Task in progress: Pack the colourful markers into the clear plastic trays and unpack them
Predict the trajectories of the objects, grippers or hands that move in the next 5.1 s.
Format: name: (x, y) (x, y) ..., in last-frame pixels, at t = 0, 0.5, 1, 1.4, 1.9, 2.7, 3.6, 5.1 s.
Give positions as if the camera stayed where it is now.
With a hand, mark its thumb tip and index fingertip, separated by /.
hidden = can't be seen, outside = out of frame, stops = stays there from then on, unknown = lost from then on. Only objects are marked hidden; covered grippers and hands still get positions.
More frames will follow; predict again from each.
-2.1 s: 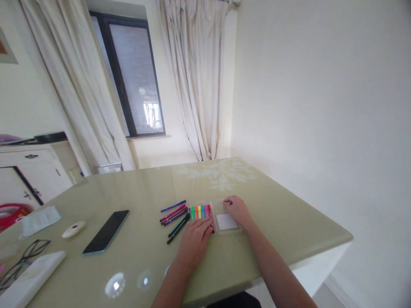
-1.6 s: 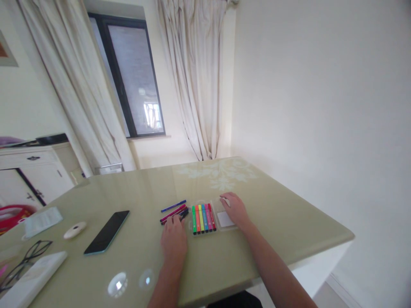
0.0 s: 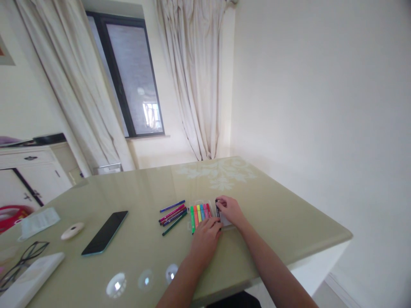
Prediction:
dark green marker: (175, 224) (175, 224) (181, 217) (202, 215) (207, 216) (216, 212) stops
dark purple marker: (175, 218) (175, 218) (175, 218) (175, 218) (175, 218) (175, 218) (181, 216) (223, 213)
left hand: (218, 230)/(225, 226) (218, 230)/(226, 227) (176, 221)/(176, 222) (203, 216)/(204, 213) (205, 218)/(210, 212) (215, 230)/(226, 222) (174, 222)/(175, 221) (223, 224)/(226, 220)
right hand: (216, 205)/(214, 201) (217, 210)/(212, 210) (216, 205)/(212, 205) (208, 205)/(208, 207) (210, 203)/(208, 197) (217, 207)/(214, 206) (218, 205)/(216, 207) (220, 205)/(217, 209)

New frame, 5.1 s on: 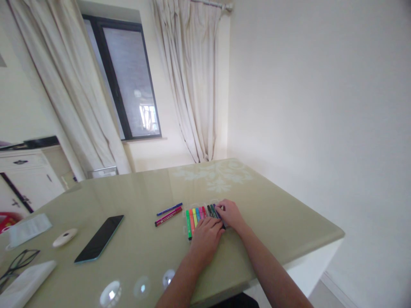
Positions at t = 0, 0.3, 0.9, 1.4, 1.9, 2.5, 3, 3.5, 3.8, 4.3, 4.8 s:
dark red marker: (168, 217) (173, 214) (205, 215) (223, 214) (224, 211) (221, 218) stops
magenta marker: (170, 214) (170, 214) (170, 214) (170, 214) (170, 214) (170, 214) (176, 214) (215, 209) (229, 212) (224, 217) (223, 217)
left hand: (220, 226)/(223, 222) (170, 219)/(171, 214) (205, 215)/(208, 211) (218, 231)/(222, 220) (218, 233)/(225, 219) (215, 226)/(220, 218) (169, 221)/(172, 219) (213, 221)/(216, 210) (222, 234)/(225, 218) (221, 235)/(228, 226) (221, 235)/(229, 226)
right hand: (217, 207)/(215, 211) (217, 206)/(215, 209) (211, 204)/(209, 203) (220, 201)/(219, 198) (222, 199)/(220, 196) (219, 204)/(220, 210) (220, 201)/(219, 206) (217, 196)/(214, 198) (225, 196)/(222, 197) (222, 204)/(220, 202) (222, 207)/(219, 206)

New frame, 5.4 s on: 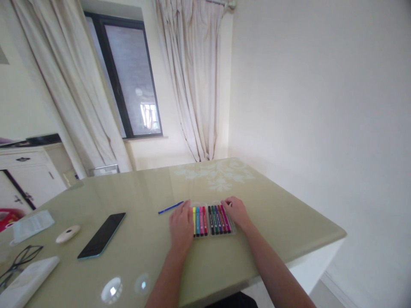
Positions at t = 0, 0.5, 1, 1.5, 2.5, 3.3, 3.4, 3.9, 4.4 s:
clear plastic marker case: (208, 220) (208, 220) (208, 220) (206, 220) (206, 220) (206, 219) (207, 219) (203, 210) (204, 210)
dark blue marker: (171, 208) (181, 203) (219, 207) (228, 217) (229, 216) (228, 217) (228, 217) hidden hidden
left hand: (188, 211)/(191, 203) (175, 211)/(178, 208) (216, 225)/(218, 213) (218, 233)/(229, 225) (222, 235)/(232, 222) (209, 222)/(210, 211) (195, 216)/(191, 212) (202, 214)/(195, 201) (202, 218)/(202, 208)
right hand: (223, 201)/(223, 207) (221, 195)/(220, 201) (220, 197)/(219, 197) (225, 207)/(222, 204) (226, 207)/(223, 206) (229, 202)/(226, 202) (229, 201)/(227, 205) (214, 204)/(209, 202) (208, 215)/(198, 207)

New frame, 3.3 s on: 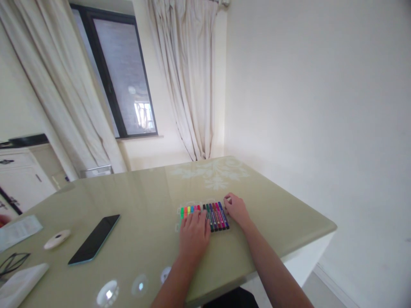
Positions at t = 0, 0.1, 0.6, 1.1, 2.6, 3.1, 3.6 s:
clear plastic marker case: (203, 218) (203, 218) (199, 210) (200, 209) (198, 211) (204, 211) (206, 206)
left hand: (206, 221)/(206, 210) (191, 216)/(187, 212) (199, 213)/(192, 201) (199, 217)/(199, 207) (198, 213)/(196, 210) (205, 223)/(202, 209) (199, 224)/(195, 206)
right hand: (225, 200)/(223, 201) (225, 199)/(223, 203) (211, 202)/(205, 201) (204, 214)/(194, 206) (209, 203)/(202, 194) (214, 198)/(209, 193) (195, 222)/(195, 211)

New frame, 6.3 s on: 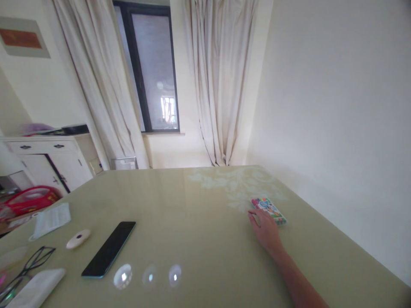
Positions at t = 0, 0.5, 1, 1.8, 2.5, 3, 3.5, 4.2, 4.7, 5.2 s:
clear plastic marker case: (270, 211) (267, 214) (256, 216) (207, 223) (215, 228) (211, 224) (214, 223) (214, 226) (224, 226) (226, 226)
right hand: (252, 215)/(249, 214) (274, 214)/(280, 212) (260, 217)/(264, 215) (219, 234)/(214, 224) (214, 235)/(209, 225) (228, 224)/(222, 214) (230, 215)/(228, 205) (223, 222)/(224, 213) (239, 217)/(233, 215) (205, 210)/(205, 214)

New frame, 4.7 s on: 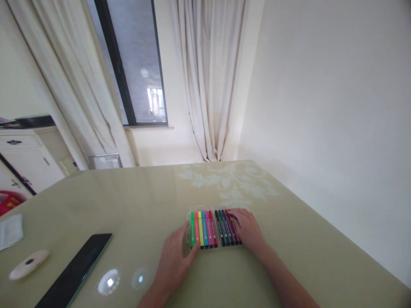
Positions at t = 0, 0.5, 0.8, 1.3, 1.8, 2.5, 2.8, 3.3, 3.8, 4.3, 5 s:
green and orange markers: (195, 229) (198, 233) (196, 231) (197, 227) (181, 222) (169, 232) (169, 232) (164, 221) (163, 227) stops
yellow and light blue markers: (203, 229) (203, 229) (203, 229) (203, 229) (203, 229) (203, 229) (204, 227) (195, 219) (164, 213) (157, 220) (154, 229)
left hand: (196, 240)/(190, 222) (198, 248)/(200, 234) (194, 245)/(195, 227) (194, 245)/(189, 223) (178, 235)/(179, 217) (195, 248)/(197, 234) (191, 242)/(194, 230) (170, 229)/(172, 220) (158, 231)/(160, 217) (155, 230)/(155, 227) (190, 248)/(198, 241)
right hand: (232, 217)/(226, 214) (195, 211)/(195, 215) (192, 209)/(193, 214) (194, 202)/(197, 210) (184, 202)/(187, 213) (197, 204)/(200, 210) (197, 201)/(205, 211) (195, 193)/(205, 204) (195, 200)/(201, 207) (206, 209)/(208, 211) (200, 207)/(205, 210)

